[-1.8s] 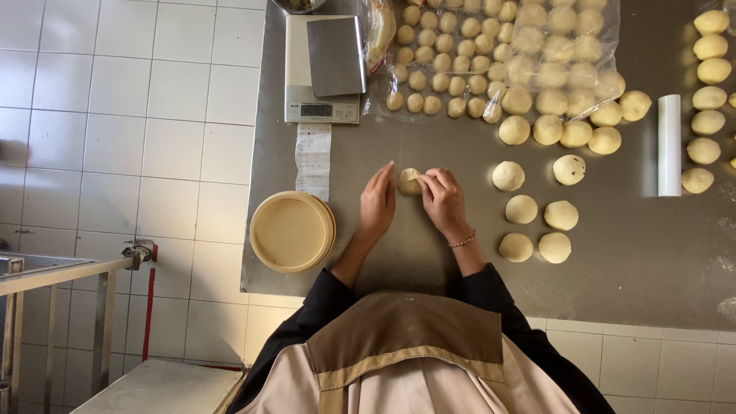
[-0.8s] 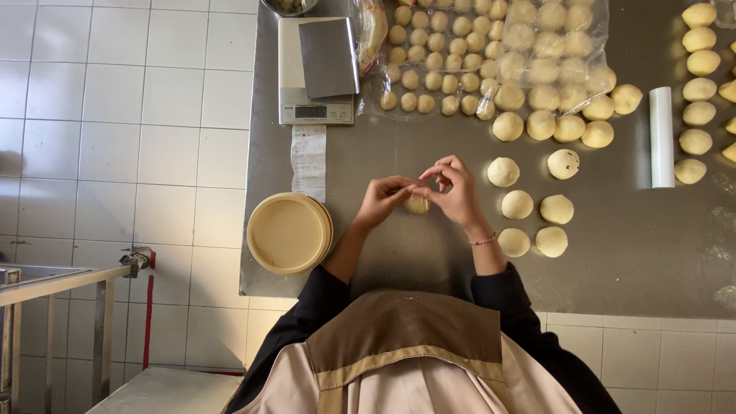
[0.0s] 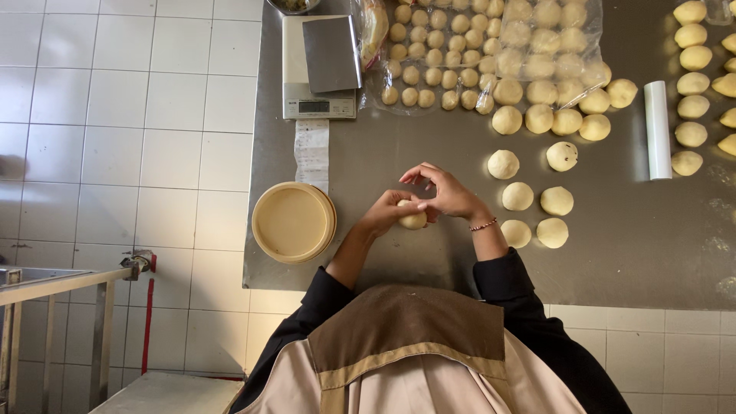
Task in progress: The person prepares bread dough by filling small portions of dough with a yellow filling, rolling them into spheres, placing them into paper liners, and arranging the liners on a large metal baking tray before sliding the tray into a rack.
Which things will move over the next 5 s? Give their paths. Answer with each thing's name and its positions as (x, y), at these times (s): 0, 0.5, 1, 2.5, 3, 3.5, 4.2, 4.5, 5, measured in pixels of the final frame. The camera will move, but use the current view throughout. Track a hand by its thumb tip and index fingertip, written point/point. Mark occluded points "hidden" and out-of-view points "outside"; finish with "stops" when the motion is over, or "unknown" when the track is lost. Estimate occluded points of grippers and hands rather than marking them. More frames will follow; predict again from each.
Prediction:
plain dough ball: (412, 214) (404, 192) (403, 200) (454, 119) stops
plastic sleeve of paper liners: hidden hidden hidden hidden outside outside (394, 122) (407, 139) (411, 145)
left hand: (424, 204)/(426, 209) (389, 181)/(411, 168) (362, 172)/(383, 148) (401, 176)/(394, 151) (411, 184)/(405, 170) (417, 172)/(408, 158) (408, 140)/(357, 126) (415, 150)/(384, 140) (406, 162)/(399, 160)
right hand: (411, 204)/(406, 183) (400, 203)/(410, 162) (394, 194)/(403, 178) (444, 115)/(450, 86) outside outside (418, 105)/(413, 95) (426, 115)/(437, 106) (427, 145)/(413, 128)

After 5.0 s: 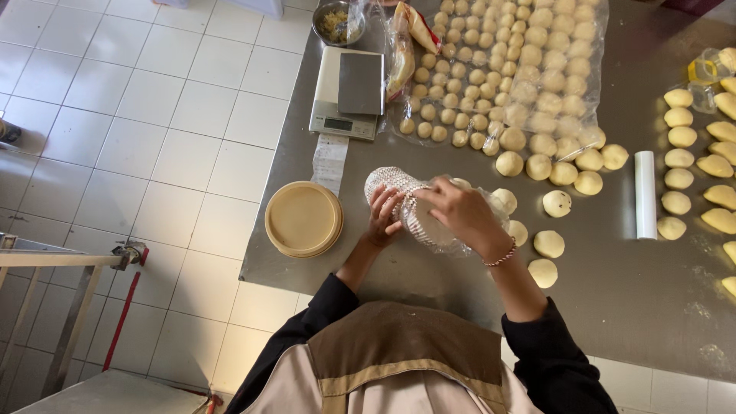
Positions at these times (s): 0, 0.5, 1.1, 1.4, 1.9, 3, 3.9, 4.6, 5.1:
plastic sleeve of paper liners: (414, 207) (408, 206) (411, 203) (408, 200) (410, 205) (415, 227) (424, 232) (376, 206) (388, 209)
thin stack of white paper liners: hidden hidden hidden hidden hidden hidden hidden (432, 308) (440, 289)
left hand: (406, 223)/(400, 220) (413, 220)/(393, 218) (409, 214)/(391, 215) (399, 222)/(395, 214) (418, 212)/(375, 224) (393, 256)/(390, 221) (416, 278)/(412, 235) (379, 210)/(330, 247) (377, 222)/(326, 212)
right hand: (430, 211)/(419, 193) (413, 212)/(411, 204) (447, 229)/(434, 212) (433, 206)/(441, 196) (500, 215)/(507, 211) (452, 157)/(460, 143) (440, 231)/(436, 222) (444, 284)/(439, 280) (529, 243)/(550, 219)

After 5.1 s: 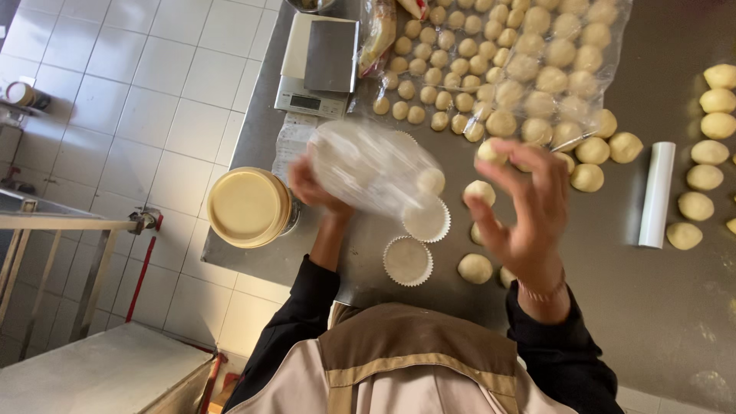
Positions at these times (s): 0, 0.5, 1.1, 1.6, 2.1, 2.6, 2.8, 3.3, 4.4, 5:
plain dough ball: (430, 182) (430, 182) (430, 182) (430, 182) (430, 182) (430, 182) (430, 182) (430, 182) (430, 182) (501, 189)
dark-speckled dough ball: (538, 196) (538, 196) (538, 196) (538, 196) (538, 196) (538, 196) (538, 196) (569, 206) (449, 207) (458, 154)
plastic sleeve of paper liners: (359, 167) (315, 102) (335, 94) (166, 112) (282, 91) (324, 103) stops
small stack of patterned paper liners: (398, 137) (398, 137) (398, 138) (290, 131) hidden hidden hidden hidden hidden hidden
white paper liner: (425, 220) (427, 213) (438, 210) (438, 210) (438, 210) (438, 210) (438, 210) (433, 209) (445, 208) (462, 153)
thin stack of white paper liners: (407, 261) (407, 261) (407, 261) (407, 261) (407, 261) (431, 259) (411, 245) (483, 235) stops
left hand: (347, 180)/(296, 167) (349, 126)/(273, 131) (361, 128)/(287, 110) (235, 143)/(123, 113) (288, 146)/(232, 76) (214, 134)/(153, 109) (316, 247)/(318, 241) (436, 237)/(414, 234) (426, 201)/(426, 198) (447, 206)/(443, 196)
right hand: (467, 192)/(486, 166) (426, 217)/(437, 200) (404, 157)/(400, 155) (309, 146)/(303, 141) (358, 180)/(367, 160) (444, 273)/(473, 266) (421, 256)/(451, 245) (552, 178)/(589, 175) (432, 223)/(453, 183) (492, 213)/(489, 174)

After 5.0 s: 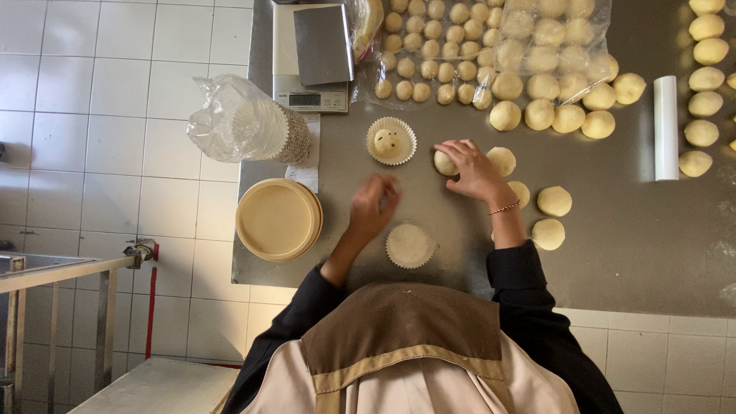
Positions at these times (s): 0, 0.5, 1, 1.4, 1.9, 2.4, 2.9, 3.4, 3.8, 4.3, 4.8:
plain dough ball: (446, 162) (445, 193) (407, 241) (410, 237) (406, 236) (410, 238) (420, 191) (445, 135) stops
plain dough ball: (501, 161) (501, 161) (501, 161) (501, 161) (501, 161) (501, 161) (501, 161) (497, 155) (494, 151) (408, 219) (407, 221)
thin stack of white paper liners: (409, 245) (418, 241) (411, 248) (415, 243) (409, 240) (410, 243) (402, 235) (399, 226) (405, 221) stops
white paper liner: hidden hidden hidden hidden hidden (410, 235) (425, 188) (447, 131) stops
left hand: (399, 191)/(393, 183) (402, 232)/(400, 219) (398, 229)/(397, 223) (395, 230)/(400, 216) (393, 231)/(403, 214) (400, 220)/(405, 211) (395, 189)/(392, 173) (394, 206)/(394, 200) (395, 207)/(393, 199) (395, 204)/(397, 199) (399, 213)/(403, 199)
right hand: (448, 184)/(435, 146) (450, 210)/(450, 185) (403, 257)/(410, 229) (418, 248)/(416, 220) (410, 241)/(416, 217) (425, 216)/(424, 212) (447, 171)/(444, 170) (472, 130)/(481, 114) (480, 162)/(498, 141) (403, 233)/(406, 201) (406, 221)/(417, 194)

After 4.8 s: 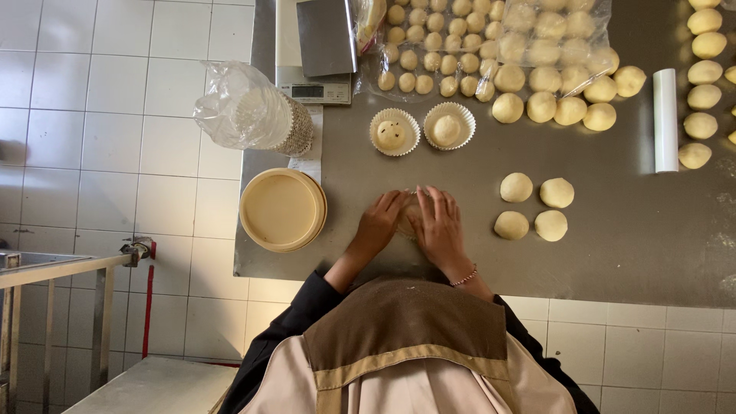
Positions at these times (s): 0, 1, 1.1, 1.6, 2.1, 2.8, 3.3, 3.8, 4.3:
plain dough ball: (408, 216) (414, 216) (415, 216) (470, 172) (476, 170) stops
plain dough ball: (515, 187) (515, 187) (515, 187) (515, 187) (524, 192) (409, 216) (407, 221) (410, 220) (414, 226)
thin stack of white paper liners: (408, 220) (412, 227) (411, 229) (425, 225) (426, 223) (410, 218) (406, 222) (409, 222) (414, 234)
white paper liner: hidden (414, 210) (416, 209) (472, 167) (479, 166) stops
left hand: (399, 208)/(404, 194) (409, 184)/(405, 183) (409, 181)/(407, 177) (446, 204)/(448, 182) (431, 213)/(434, 191) (399, 201)/(398, 198) (399, 208)/(400, 199) (399, 213)/(407, 198) (404, 206)/(400, 203)
right hand: (407, 216)/(418, 188) (421, 188)/(423, 182) (429, 183)/(430, 178) (481, 164)/(492, 153) (512, 208)/(525, 175) (405, 231)/(407, 200) (409, 216)/(415, 194) (419, 212)/(417, 199) (417, 197)/(422, 195)

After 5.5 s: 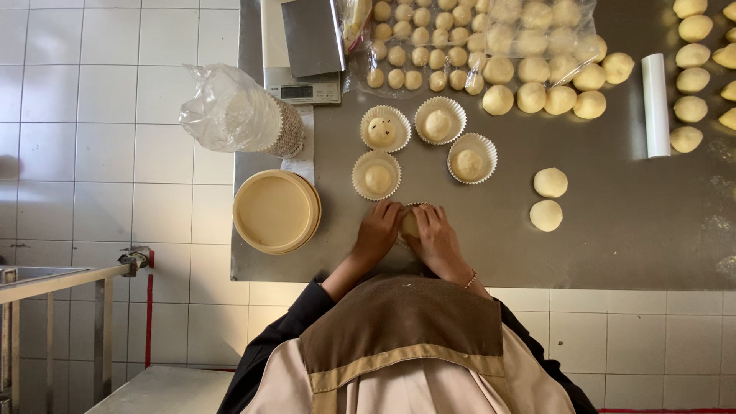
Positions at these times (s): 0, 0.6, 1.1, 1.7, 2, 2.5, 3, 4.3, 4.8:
plain dough ball: (409, 224) (408, 224) (413, 224) (419, 236) (427, 185) (435, 176) stops
plain dough ball: (546, 215) (546, 215) (546, 215) (546, 215) (546, 215) (543, 207) (430, 227) (423, 230) (451, 228)
thin stack of white paper liners: (409, 227) (408, 227) (413, 227) (418, 247) (418, 242) (420, 238) (423, 229) (421, 235) (419, 246)
white paper liner: hidden hidden (413, 221) (419, 230) (428, 182) (436, 173) stops
white paper liner: hidden hidden hidden hidden hidden hidden hidden (421, 229) (455, 225)
left hand: (399, 214)/(398, 207) (398, 215)/(401, 200) (400, 218)/(409, 202) (413, 204)/(411, 201) (402, 174)/(401, 174) (418, 219)/(417, 210) (416, 208)/(417, 202) (413, 219)/(416, 206) (431, 198)/(429, 198)
right hand: (405, 236)/(412, 207) (413, 224)/(417, 202) (423, 212)/(420, 201) (426, 206)/(432, 203) (451, 175)/(455, 173) (520, 206)/(568, 197) (420, 238)/(434, 214) (434, 218)/(433, 206) (472, 215)/(467, 214)

